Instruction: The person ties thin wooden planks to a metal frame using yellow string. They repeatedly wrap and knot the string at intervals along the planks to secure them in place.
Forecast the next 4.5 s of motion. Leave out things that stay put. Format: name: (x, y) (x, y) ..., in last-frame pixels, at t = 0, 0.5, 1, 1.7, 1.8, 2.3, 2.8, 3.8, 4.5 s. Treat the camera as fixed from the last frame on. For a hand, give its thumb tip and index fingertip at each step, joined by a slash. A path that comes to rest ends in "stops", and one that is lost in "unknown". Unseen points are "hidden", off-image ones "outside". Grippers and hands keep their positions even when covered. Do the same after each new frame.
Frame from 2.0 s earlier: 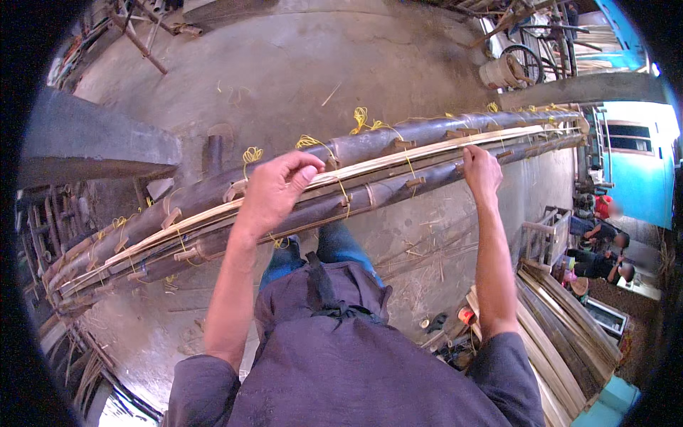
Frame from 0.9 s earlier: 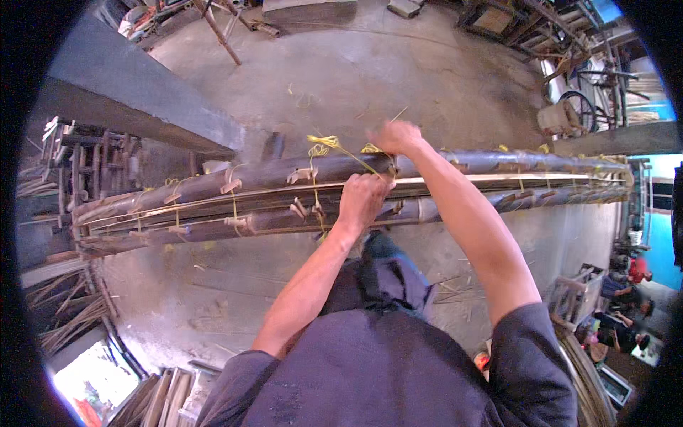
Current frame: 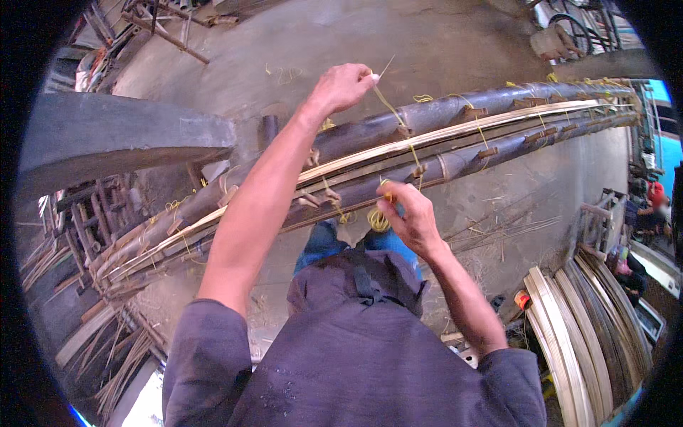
yellow string with bundled ends: (409, 144) (399, 158) (399, 158) (399, 158) (399, 158) (399, 158) (399, 158) hidden hidden
yellow string with bundled ends: (324, 181) (324, 181) (214, 158) (320, 190) (321, 171) (296, 196) (296, 196) (296, 196) hidden
yellow string with bundled ends: hidden hidden hidden hidden hidden (194, 257) (194, 257) hidden (155, 283)
left hand: (375, 78)/(366, 81) (264, 158)/(275, 156) (284, 182)/(301, 177) (308, 105)/(307, 122) (306, 108)/(302, 117) (192, 186)/(199, 179) (205, 209)/(208, 196) (220, 152)/(227, 167) (204, 240)/(204, 227)
right hand: (383, 206)/(381, 188) (405, 249)/(427, 235) (222, 164)/(225, 156) (316, 265)/(319, 262) (312, 251)/(307, 244) (276, 252)/(280, 250) (274, 261)/(277, 260) (259, 233)/(248, 226) (147, 282)/(147, 278)

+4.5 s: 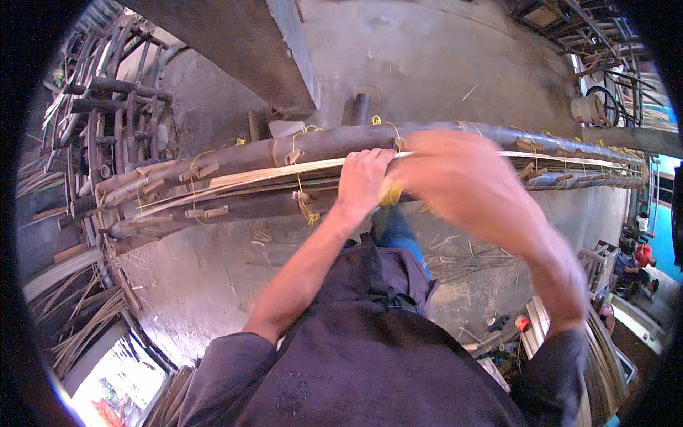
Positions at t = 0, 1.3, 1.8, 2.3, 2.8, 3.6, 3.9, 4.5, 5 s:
yellow string with bundled ends: (391, 192) (319, 176) (402, 164) (402, 164) (402, 164) hidden hidden hidden hidden
yellow string with bundled ends: (300, 184) hidden (243, 166) (296, 176) (288, 176) hidden hidden hidden hidden
yellow string with bundled ends: (193, 194) (193, 194) (193, 194) (193, 194) (193, 194) (135, 166) (168, 106) (215, 193) (162, 200)
left hand: (395, 173)/(393, 159) (311, 123)/(309, 116) (310, 165)/(308, 165) (300, 102)/(297, 119) (276, 143)/(278, 136) (210, 184)/(212, 181) (210, 186)/(208, 186) (226, 122)/(227, 131) (154, 202)/(159, 197)
right hand: (406, 183)/(401, 178) (306, 236)/(304, 227) (280, 117)/(290, 113) (283, 253)/(292, 250) (325, 208)/(321, 203) (132, 164)/(143, 154) (181, 116)/(186, 129) (238, 166)/(249, 163) (156, 250)/(157, 241)

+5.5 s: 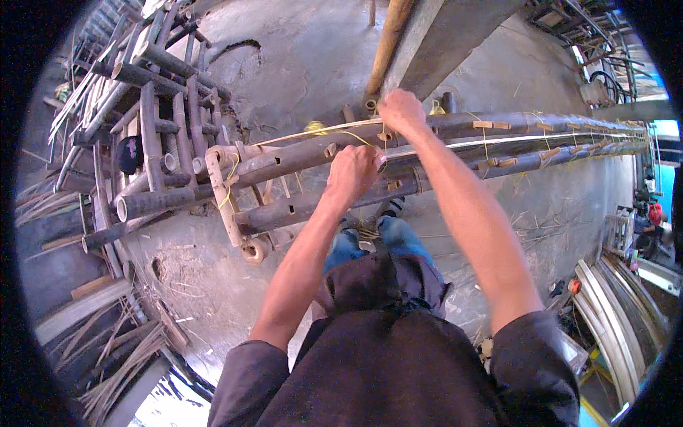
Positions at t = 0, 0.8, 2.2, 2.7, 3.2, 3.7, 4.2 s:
long thin bamboo strip: hidden hidden (484, 277) (614, 252) (621, 210) (613, 163) hidden
yellow string with bundled ends: (347, 133) (456, 137) hidden hidden hidden hidden hidden
left hand: (382, 157)/(374, 158) (341, 87)/(326, 92) (549, 147)/(558, 130) (525, 246)/(527, 230) (535, 230)/(534, 213) (533, 201)/(533, 192) (504, 143)/(499, 130)
right hand: (372, 95)/(384, 107) (402, 241)/(401, 221) (480, 280)/(478, 281) (614, 257)/(614, 253) (644, 206)/(642, 202) (611, 154)/(608, 152) (506, 240)/(504, 242)

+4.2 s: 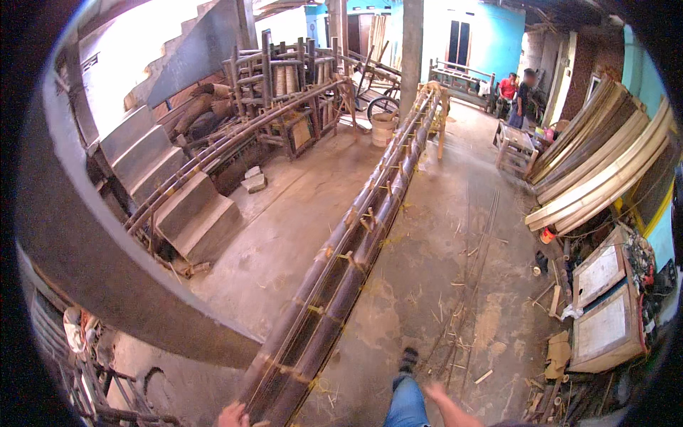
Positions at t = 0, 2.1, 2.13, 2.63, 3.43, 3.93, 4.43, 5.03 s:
yellow string with bundled ends: hidden hidden hidden (443, 93) (443, 93) (443, 93) (458, 79) (446, 103)
left hand: (245, 414)/(241, 404) (440, 99)/(438, 102) stops
right hand: (420, 385)/(425, 383) (442, 95)/(440, 96) (441, 94)/(439, 94) (443, 79)/(443, 81) (458, 103)/(457, 106) (455, 99)/(455, 103) (449, 83)/(449, 83) (453, 101)/(454, 102)

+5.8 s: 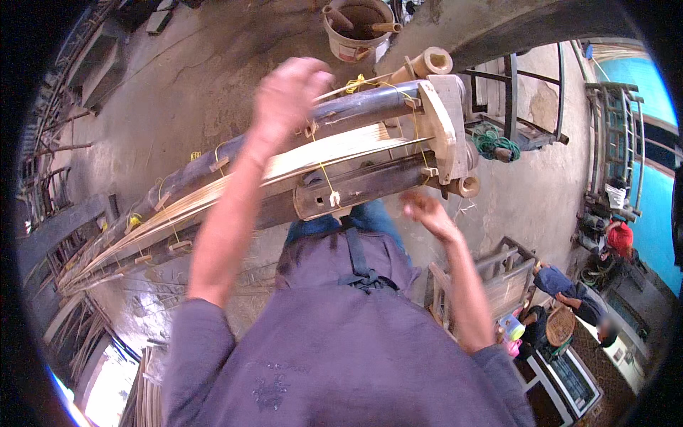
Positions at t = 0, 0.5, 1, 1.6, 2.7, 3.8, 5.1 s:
long thin bamboo strip: (288, 177) (284, 168) (248, 186) (248, 186) (248, 186) (189, 211) (154, 239)
yellow string with bundled ends: (417, 139) (354, 110) (397, 160) (344, 75) (380, 150) hidden hidden
yellow string with bundled ends: (232, 207) (232, 207) (232, 207) (232, 207) (232, 208) (115, 239) (143, 250)
left hand: (320, 84)/(313, 81) (407, 138)/(398, 139) (427, 81)/(424, 97) (276, 71)/(270, 70) (213, 138)/(219, 152) (183, 226)/(184, 222) (111, 206)/(118, 200)
right hand: (414, 215)/(416, 202) (372, 52)/(389, 52) (380, 219)/(388, 217) (318, 289)/(315, 253) (248, 266)/(256, 261) (109, 214)/(118, 205) (298, 239)/(304, 226)

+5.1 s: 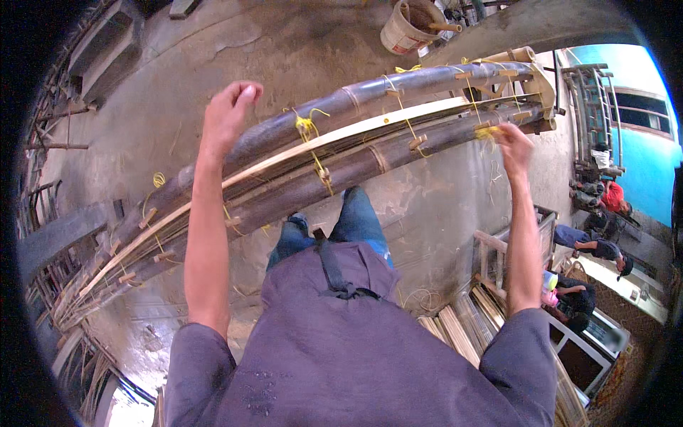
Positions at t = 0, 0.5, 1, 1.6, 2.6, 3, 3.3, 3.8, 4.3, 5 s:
long thin bamboo strip: (326, 146) (326, 146) (240, 174) (275, 168) (193, 217) (189, 208) (225, 191) (225, 191) (225, 191) (152, 243)
yellow string with bundled ends: (315, 158) (315, 158) (302, 117) (300, 168) (304, 155) (306, 148) stops
yellow string with bundled ends: hidden (220, 197) (220, 197) hidden (237, 204) (196, 152) (236, 204) (236, 175) (198, 216) (198, 216)
yellow string with bundled ends: hidden (156, 243) (156, 243) (156, 243) (156, 243) (156, 243) (156, 243) (156, 243) (156, 243) (166, 254)
left hand: (252, 90)/(257, 91) (283, 141)/(282, 129) (311, 147)/(304, 149) (283, 84)/(287, 100) (222, 203)/(220, 192) (221, 188)/(218, 190) (196, 164)/(211, 174) (149, 87)/(159, 89) (140, 219)/(142, 206) (160, 235)/(161, 233)
right hand: (501, 139)/(507, 127) (328, 211)/(329, 208) (260, 74)/(263, 79) (314, 229)/(312, 225) (215, 230)/(218, 227) (182, 142)/(187, 148) (233, 268)/(239, 266) (246, 160)/(260, 154) (183, 281)/(189, 279) (165, 286)/(175, 284)

